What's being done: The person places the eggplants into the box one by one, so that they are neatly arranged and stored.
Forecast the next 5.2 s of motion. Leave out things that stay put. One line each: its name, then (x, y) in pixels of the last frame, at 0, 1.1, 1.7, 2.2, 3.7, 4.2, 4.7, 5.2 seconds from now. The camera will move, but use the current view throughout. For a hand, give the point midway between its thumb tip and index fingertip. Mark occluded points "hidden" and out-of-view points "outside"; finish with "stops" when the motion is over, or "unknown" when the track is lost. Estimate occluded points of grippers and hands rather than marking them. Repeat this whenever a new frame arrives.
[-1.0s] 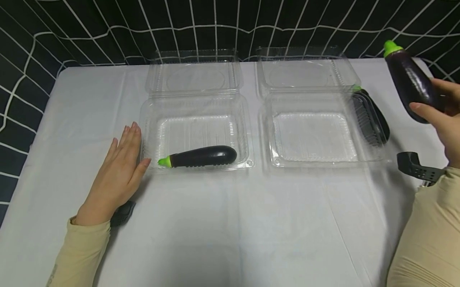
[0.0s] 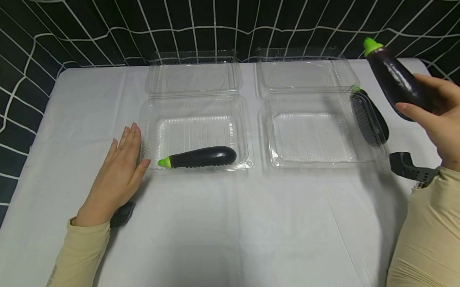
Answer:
dark purple eggplant with green stem: (396, 81) (376, 80) (355, 86) (338, 94) (286, 123) (274, 133) (266, 139) (262, 140)
right hand: (401, 95) (384, 96) (362, 102) (346, 108) (302, 131) (292, 138) (286, 143) (280, 142)

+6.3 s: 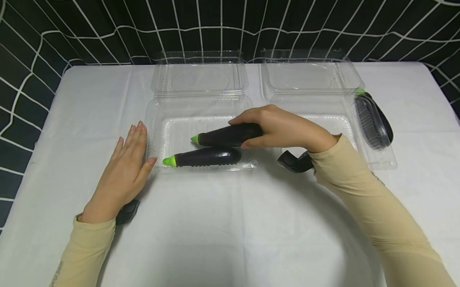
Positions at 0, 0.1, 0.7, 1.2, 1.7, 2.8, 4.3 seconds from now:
dark purple eggplant with green stem: (228, 136) (224, 135) (211, 137) stops
right hand: (246, 137) (243, 138) (233, 137) (233, 136) (234, 135) (255, 85) (255, 89)

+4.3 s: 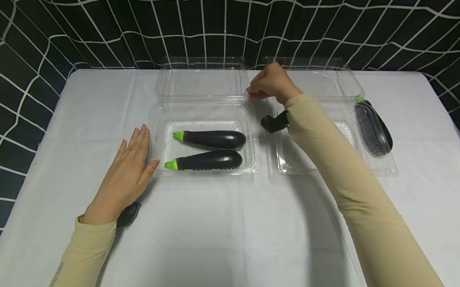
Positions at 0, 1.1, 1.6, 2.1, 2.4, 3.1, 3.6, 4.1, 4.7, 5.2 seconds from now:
right hand: (257, 94) (259, 91) (260, 91) (259, 92) (259, 92) (260, 92) (259, 87) (263, 61) (271, 48) (273, 49)

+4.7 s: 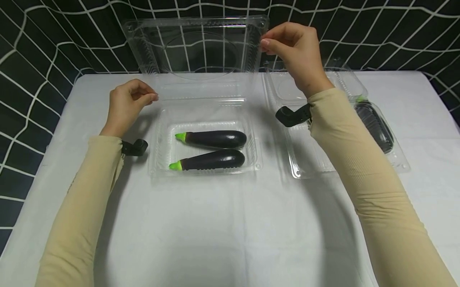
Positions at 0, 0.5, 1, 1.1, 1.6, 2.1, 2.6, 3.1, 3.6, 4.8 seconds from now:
left hand: (172, 99) (166, 81) (151, 50) (150, 48) (146, 51) (146, 60) (150, 95) (158, 136) (163, 154) (170, 164)
right hand: (269, 51) (271, 52) (272, 55) (272, 57) (274, 53) (281, 55) (282, 91) (278, 134) (270, 154) (267, 161)

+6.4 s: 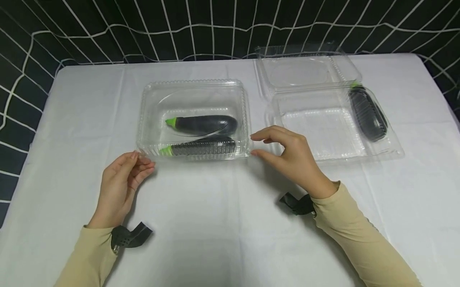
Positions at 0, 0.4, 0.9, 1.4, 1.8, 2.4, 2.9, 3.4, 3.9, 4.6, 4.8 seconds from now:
dark purple eggplant with green stem: (368, 112) (368, 112) (368, 112) (368, 112) (368, 112) (368, 112) (368, 112) (374, 111) (375, 109) (385, 110) (392, 109)
clear plastic clamshell box: (325, 116) (325, 116) (325, 116) (325, 116) (327, 115) (326, 115) (327, 115) (327, 115) (327, 114) (331, 116) (338, 119)
left hand: (160, 155) (186, 171) (255, 194) (297, 177) (302, 172) (300, 171) (300, 172) (300, 173) (300, 171) (303, 174) (305, 174)
right hand: (260, 147) (271, 144) (294, 142) (322, 129) (341, 122) (396, 112) (394, 122) (378, 126) (377, 126) (386, 127) (392, 128)

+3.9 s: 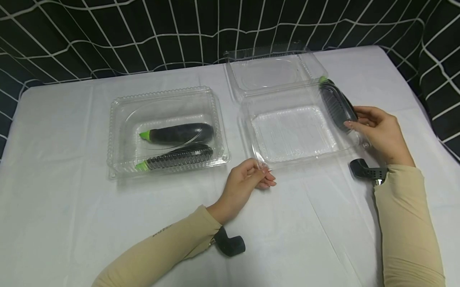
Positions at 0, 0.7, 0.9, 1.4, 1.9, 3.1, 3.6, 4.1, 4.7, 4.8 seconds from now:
dark purple eggplant with green stem: (338, 104) (347, 104) (353, 103) (366, 100) (375, 93) (357, 88) (338, 94) (315, 111) (303, 132) (303, 133)
clear plastic clamshell box: (295, 112) (299, 114) (306, 117) (305, 113) stops
right hand: (347, 119) (355, 119) (360, 119) (371, 117) (380, 113) (369, 108) (356, 113) (338, 123) (328, 135) (327, 137)

